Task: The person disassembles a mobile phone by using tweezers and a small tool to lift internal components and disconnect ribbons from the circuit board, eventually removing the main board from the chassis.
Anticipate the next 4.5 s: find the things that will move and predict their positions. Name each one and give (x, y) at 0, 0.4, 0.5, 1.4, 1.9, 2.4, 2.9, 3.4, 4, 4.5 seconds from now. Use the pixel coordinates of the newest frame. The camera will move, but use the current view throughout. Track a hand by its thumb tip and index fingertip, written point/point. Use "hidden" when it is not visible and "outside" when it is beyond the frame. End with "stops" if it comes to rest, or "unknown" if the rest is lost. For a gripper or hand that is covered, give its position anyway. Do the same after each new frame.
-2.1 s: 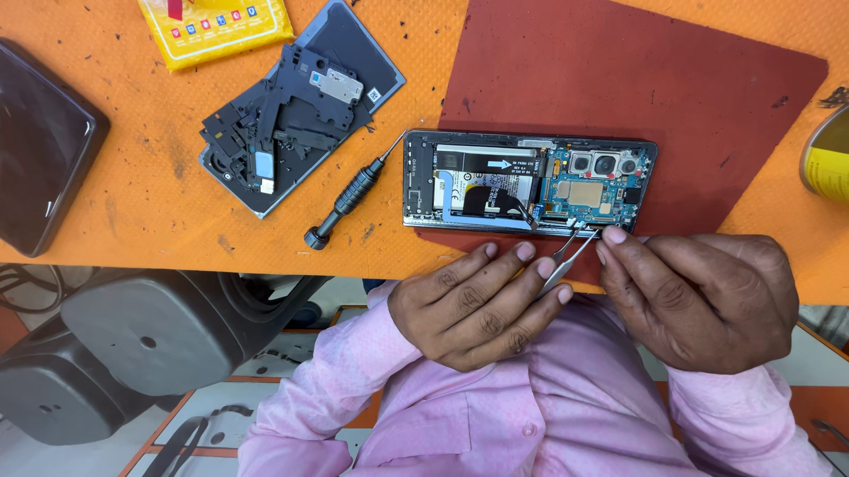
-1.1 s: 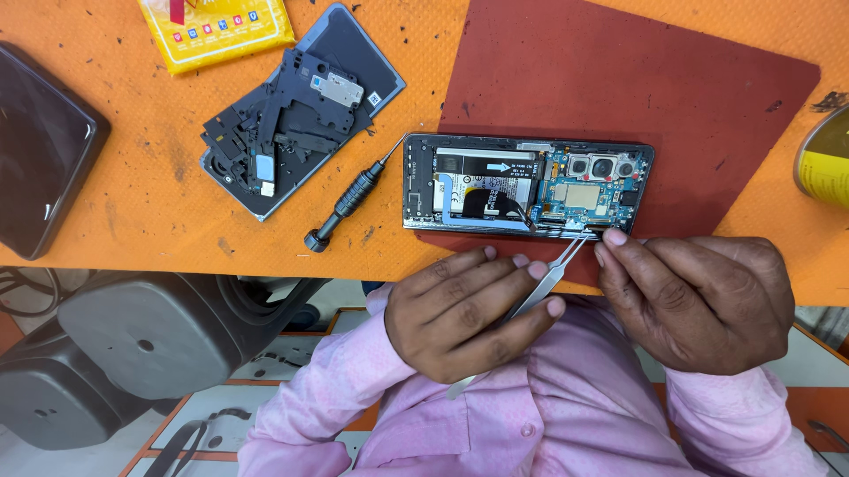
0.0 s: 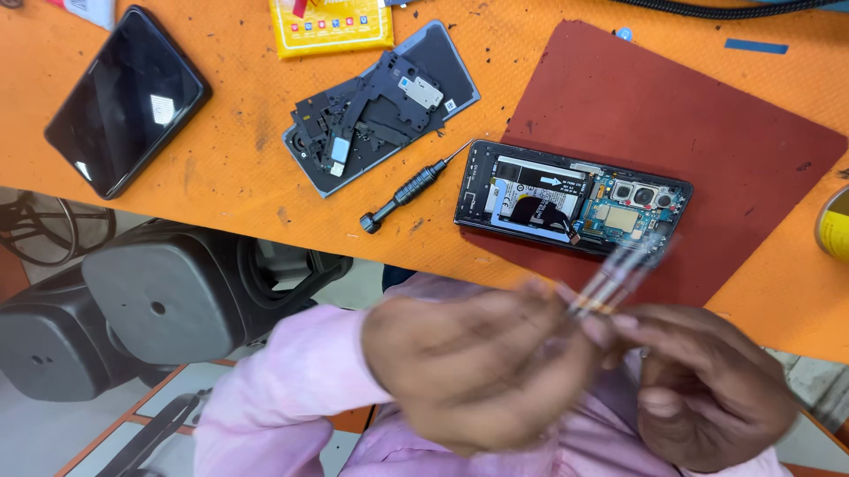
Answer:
metal tweezers: (584, 305) (674, 338) (773, 345) (747, 295) (737, 287) (738, 285) (724, 285) (733, 293) (773, 293) (802, 271)
precision screwdriver: (414, 187) (414, 187) (414, 187) hidden hidden hidden (768, 188) hidden hidden hidden
left hand: (535, 329)/(566, 322) (567, 339)/(607, 344) (501, 251)/(517, 241) (599, 150)/(681, 96) (657, 224)/(804, 141) (662, 227)/(808, 148) (717, 252)/(846, 183) (734, 253)/(827, 211) (706, 247)/(814, 193) (734, 234)/(818, 173)
right hand: (638, 377)/(637, 315) (740, 337)/(690, 326) (822, 359)/(761, 342) (654, 279)/(736, 325) (642, 279)/(721, 312) (644, 280)/(726, 314) (650, 275)/(699, 284) (645, 272)/(706, 292) (655, 284)/(740, 315) (704, 259)/(757, 241)

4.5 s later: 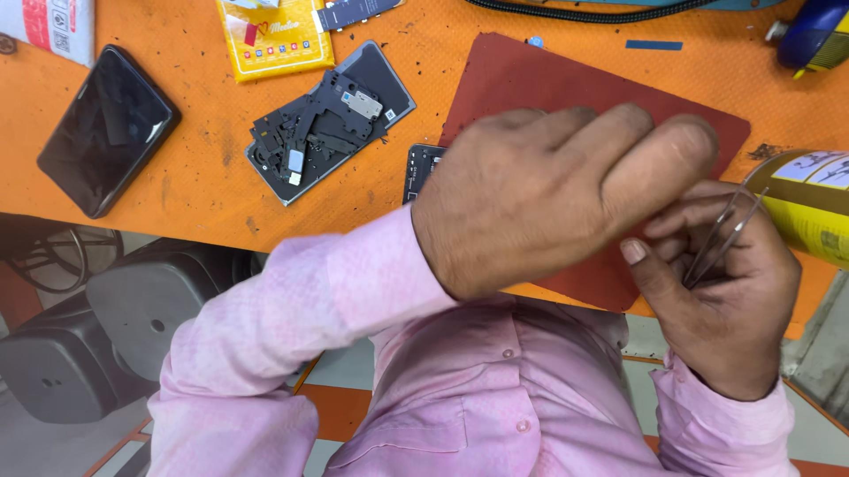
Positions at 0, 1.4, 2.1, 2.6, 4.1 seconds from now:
metal tweezers: (712, 249) (718, 238) (670, 224) (457, 110) (556, 342)
precision screwdriver: hidden (592, 132) (414, 120) (159, 147) (211, 123)
left hand: (634, 217)/(685, 157) (622, 166)/(618, 72) (478, 147)/(376, 82) (173, 156)/(130, 178) (531, 369)/(536, 348)
right hand: (633, 247)/(674, 226) (634, 229)/(661, 193) (597, 190)/(609, 174) (440, 108)/(430, 99) (603, 338)/(540, 319)

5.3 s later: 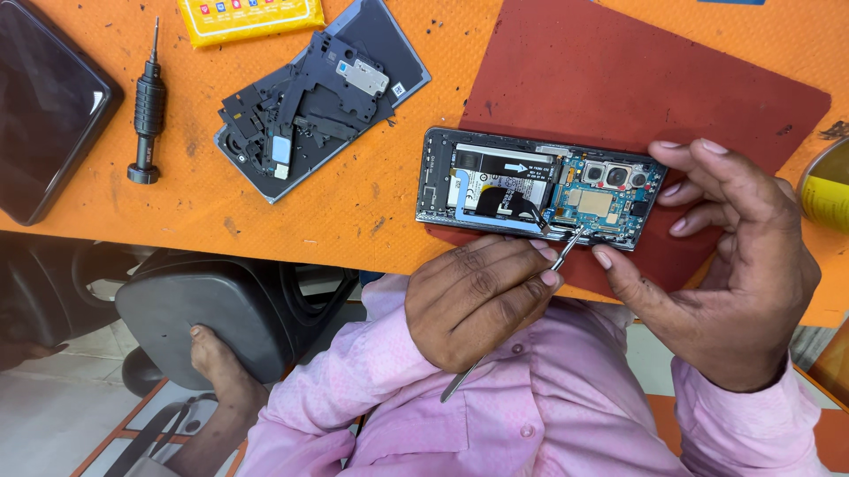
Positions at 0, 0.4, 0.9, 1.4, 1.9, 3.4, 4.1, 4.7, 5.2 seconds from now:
metal tweezers: (541, 282) (542, 282) (475, 329) (480, 364) (528, 302) (414, 149) (437, 246) (434, 237) (449, 236)
left hand: (551, 285)/(549, 269) (545, 296)/(550, 275) (524, 300)/(514, 293) (530, 367)/(531, 349) (458, 333)/(466, 295) (493, 224)/(520, 185) (503, 274)/(525, 228) (494, 265)/(517, 210) (482, 263)/(520, 215)
right hand: (599, 249)/(709, 160) (600, 249)/(708, 150) (604, 248)/(715, 158) (581, 325)/(597, 298) (606, 283)/(629, 270) (566, 278)/(572, 268) (568, 288)/(569, 277) (568, 286)/(568, 269) (597, 253)/(693, 168)

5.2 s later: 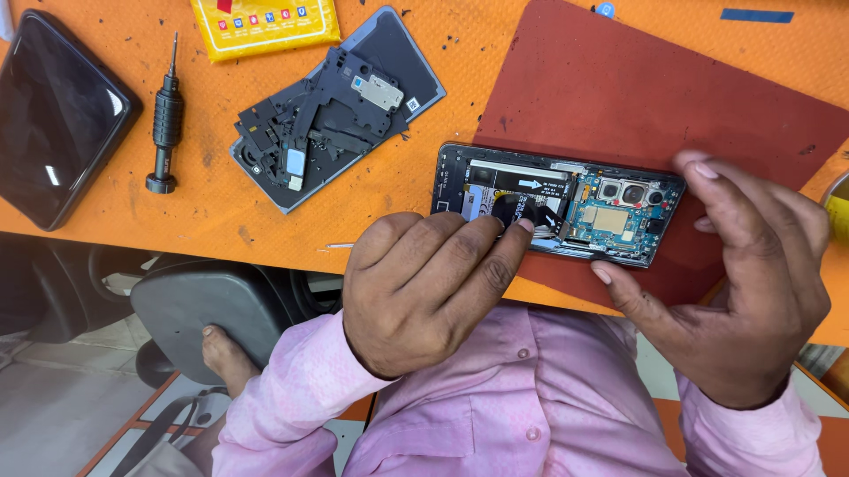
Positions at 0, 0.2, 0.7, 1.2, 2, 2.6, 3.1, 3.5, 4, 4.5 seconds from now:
opened smartphone: (557, 205) (557, 206) (555, 206) (562, 208) (589, 224) stops
metal tweezers: (451, 246) (451, 245) (450, 247) (390, 195) (470, 336) (539, 391) (509, 123) (580, 97) (623, 102) (647, 76)
left hand: (484, 272)/(522, 224) (481, 268)/(521, 224) (481, 269)/(520, 220) (493, 213)/(525, 189) (506, 356)/(554, 329) (560, 396)/(593, 335) (549, 208)/(579, 171) (577, 170)/(601, 138) (594, 172)/(621, 139) (604, 133)/(638, 54)
right hand: (602, 258)/(698, 174) (600, 257)/(697, 167) (604, 254)/(697, 160) (603, 256)/(697, 160) (606, 355)/(598, 322) (594, 357)/(591, 316) (619, 293)/(699, 247) (597, 273)/(718, 183) (603, 275)/(717, 177) (601, 266)/(732, 175)

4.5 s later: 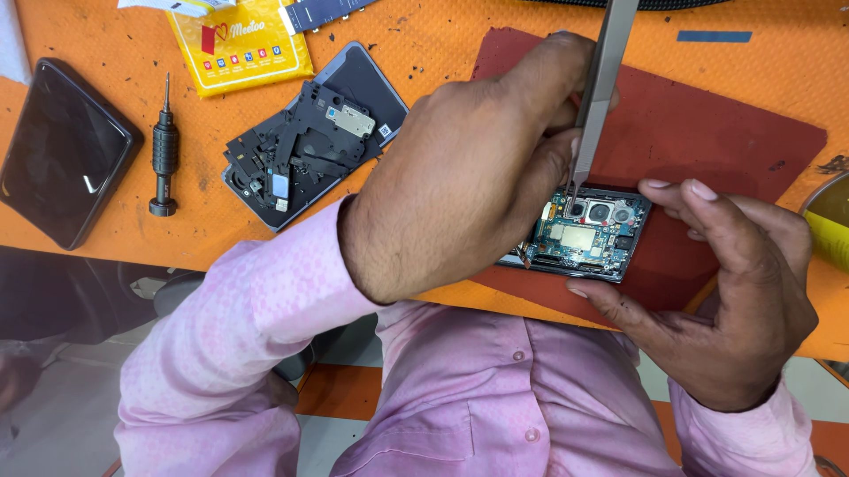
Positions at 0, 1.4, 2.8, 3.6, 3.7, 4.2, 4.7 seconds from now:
opened smartphone: (547, 235) (547, 232) (535, 214) (555, 232) stops
metal tweezers: (600, 93) (607, 96) (379, 241) (440, 351) (432, 347) (444, 313) (439, 286)
left hand: (565, 147)/(588, 73) (557, 137)/(586, 91) (443, 202)/(425, 186) (497, 332)/(475, 311) (489, 318)/(468, 300) (494, 271)/(474, 263) (492, 259)/(474, 250)
right hand: (581, 274)/(695, 183) (581, 266)/(676, 193) (616, 234)/(704, 126) (633, 157)/(655, 105) (635, 158)/(662, 104) (648, 231)/(666, 210) (602, 239)/(621, 221)

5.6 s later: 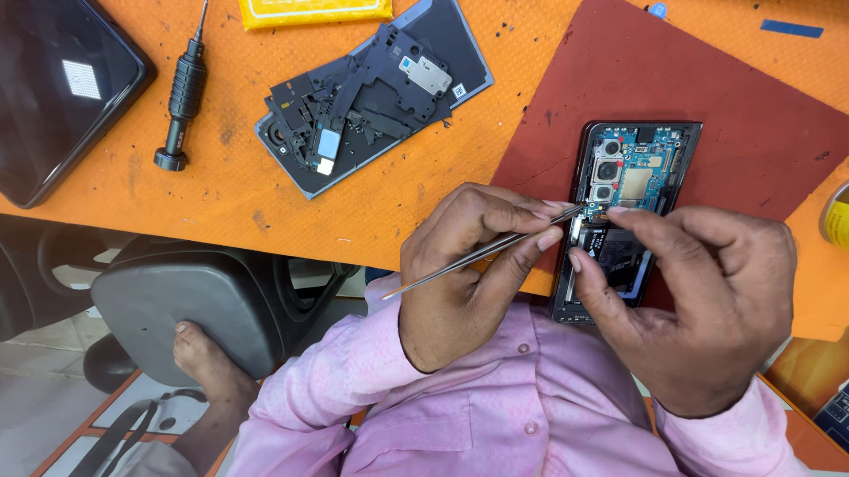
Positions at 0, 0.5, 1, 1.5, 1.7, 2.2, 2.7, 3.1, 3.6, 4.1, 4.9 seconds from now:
opened smartphone: (621, 220) (616, 223) (604, 222) (606, 221) (607, 222) (600, 225) (610, 226) (623, 236) (606, 253) (620, 301) (609, 292)
metal tweezers: (487, 250) (484, 248) (481, 244) (487, 241) (487, 241) (480, 245) (530, 206) (548, 198) (489, 257) (548, 264) (544, 291)
left hand: (547, 236)/(530, 225) (547, 233)/(530, 227) (544, 230)/(530, 222) (547, 228)/(535, 221) (548, 229)/(536, 223) (542, 230)/(527, 225) (548, 204)/(581, 121) (548, 183)/(574, 126) (529, 245)/(533, 188) (602, 259)/(628, 224) (619, 254)/(594, 225)
right hand: (591, 254)/(629, 218) (619, 248)/(638, 223) (613, 226)/(622, 168) (600, 238)/(648, 157) (606, 236)/(652, 152) (615, 217)/(622, 187) (632, 220)/(676, 190) (640, 227)/(678, 205) (622, 250)/(651, 223) (635, 240)/(666, 234) (630, 251)/(634, 250)

